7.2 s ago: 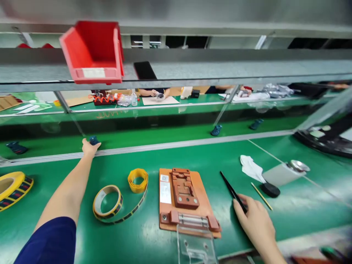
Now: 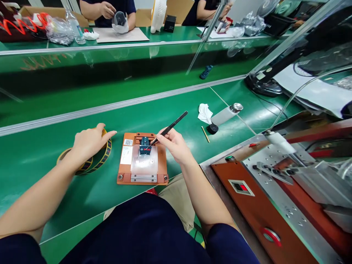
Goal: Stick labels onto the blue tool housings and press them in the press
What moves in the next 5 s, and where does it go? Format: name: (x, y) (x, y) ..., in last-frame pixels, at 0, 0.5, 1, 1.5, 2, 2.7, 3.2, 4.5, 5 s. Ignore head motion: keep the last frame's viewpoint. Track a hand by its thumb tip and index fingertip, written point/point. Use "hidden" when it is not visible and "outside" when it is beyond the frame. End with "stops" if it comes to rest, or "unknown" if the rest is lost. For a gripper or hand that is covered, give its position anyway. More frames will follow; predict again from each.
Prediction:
blue tool housing: (145, 145) (145, 145) (145, 145) (145, 145) (145, 145) (145, 145) (145, 145) (155, 133) (157, 136)
black tweezers: (168, 128) (169, 130) (168, 132) (168, 133) (195, 131) (186, 144) stops
clear hinged jig lid: (145, 162) (145, 162) (145, 162) (145, 162) (145, 160) (145, 199) (151, 190) stops
left hand: (114, 131)/(103, 127) (143, 185)/(149, 173) (141, 183)/(148, 172) (146, 179)/(150, 159) (147, 168)/(145, 141) (133, 201)/(144, 189) (137, 192)/(149, 184) (159, 125)/(157, 115) (162, 127)/(160, 122)
right hand: (157, 134)/(158, 135) (156, 137)/(158, 137) (157, 138)/(158, 138) (156, 139)/(158, 139) (182, 135)/(183, 133) (154, 160)/(145, 155) (149, 157)/(141, 154) (159, 147)/(163, 134) (167, 130)/(158, 139)

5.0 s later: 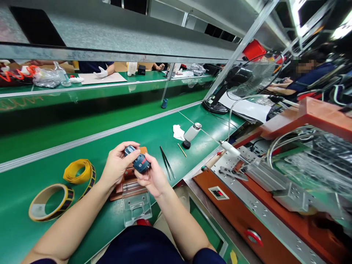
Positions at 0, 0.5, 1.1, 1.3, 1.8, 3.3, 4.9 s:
blue tool housing: (137, 159) (130, 162) (143, 153) (144, 153) (140, 158) (185, 178) hidden
left hand: (139, 151)/(138, 147) (132, 148)/(130, 155) (135, 145)/(137, 141) (147, 158)/(143, 143) (134, 146)/(141, 146) (191, 190)/(191, 171) unknown
right hand: (143, 152)/(139, 161) (134, 162)/(130, 165) (139, 165)/(146, 147) (146, 165)/(147, 148) (142, 168)/(142, 153) (176, 156)/(176, 152) (176, 157)/(177, 154)

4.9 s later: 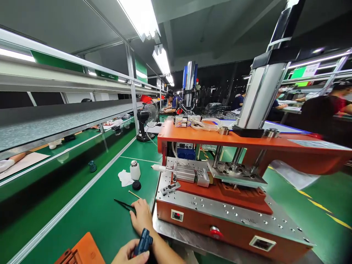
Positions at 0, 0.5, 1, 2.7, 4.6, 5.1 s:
blue tool housing: hidden hidden (143, 245) (193, 210) hidden hidden
blue tool housing: hidden hidden hidden (236, 183) hidden outside
right hand: (132, 212)/(131, 208) (132, 213)/(131, 208) (132, 212)/(130, 208) (238, 189)/(232, 180) unknown

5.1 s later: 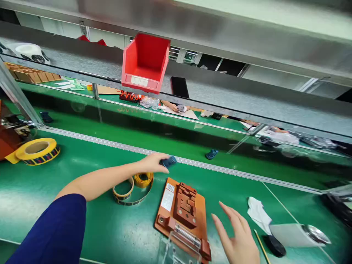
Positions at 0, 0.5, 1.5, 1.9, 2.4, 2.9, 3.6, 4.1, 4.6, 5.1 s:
blue tool housing: (168, 161) (116, 130) (111, 130) stops
blue tool housing: (212, 154) (212, 154) (212, 154) (212, 154) (211, 151) (213, 157) (191, 196) (186, 201) stops
black tweezers: (242, 229) (240, 229) (235, 225) (237, 223) (237, 221) (233, 221) (239, 229) (239, 229) (231, 222) (231, 223)
yellow label roll with loose strip: (133, 188) (133, 188) (136, 184) (136, 179) (137, 177) (137, 177) (137, 177) (137, 177) (137, 177) (134, 181)
clear hinged jig lid: (179, 252) (179, 252) (179, 252) (179, 252) (179, 252) (179, 252) (179, 252) outside (190, 216) (184, 218)
left hand: (169, 173)/(169, 162) (121, 131)/(116, 130) (136, 182)/(137, 173) (153, 158)/(159, 153) (219, 153)/(217, 146) (221, 156)/(217, 152) (194, 189)/(190, 181) outside (186, 200)/(192, 200) (163, 164)/(161, 160)
right hand: (217, 220)/(220, 205) (233, 230)/(235, 226) (232, 231)/(233, 224) (233, 232)/(235, 224) (236, 233)/(234, 222) (235, 230)/(233, 224) (188, 210)/(190, 181) (180, 216)/(184, 185) (229, 230)/(236, 226) (232, 236)/(232, 232)

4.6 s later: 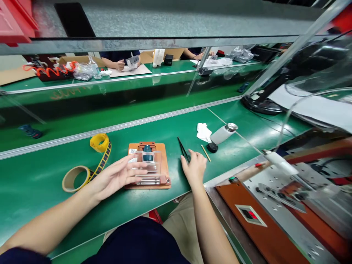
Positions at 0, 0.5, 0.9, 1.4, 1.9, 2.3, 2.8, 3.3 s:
black tweezers: (183, 150) (185, 151) (189, 147) (153, 140) (131, 138) (167, 134) (169, 138) (167, 141)
yellow label roll with loose strip: (88, 164) (92, 166) (92, 165) (93, 175) (92, 177) (93, 171) (95, 164) (95, 164)
left hand: (131, 159)/(141, 154) (114, 136)/(114, 134) (111, 139)/(108, 135) (104, 153)/(103, 154) (106, 152)/(108, 154) (122, 145)/(113, 145) (145, 187)/(148, 173) (147, 192)/(155, 178)
right hand: (184, 156)/(189, 151) (187, 159)/(188, 156) (192, 157)/(193, 155) (140, 145)/(143, 141) (120, 146)/(125, 144) (155, 142)/(157, 141) (157, 147)/(159, 147) (157, 148)/(160, 148)

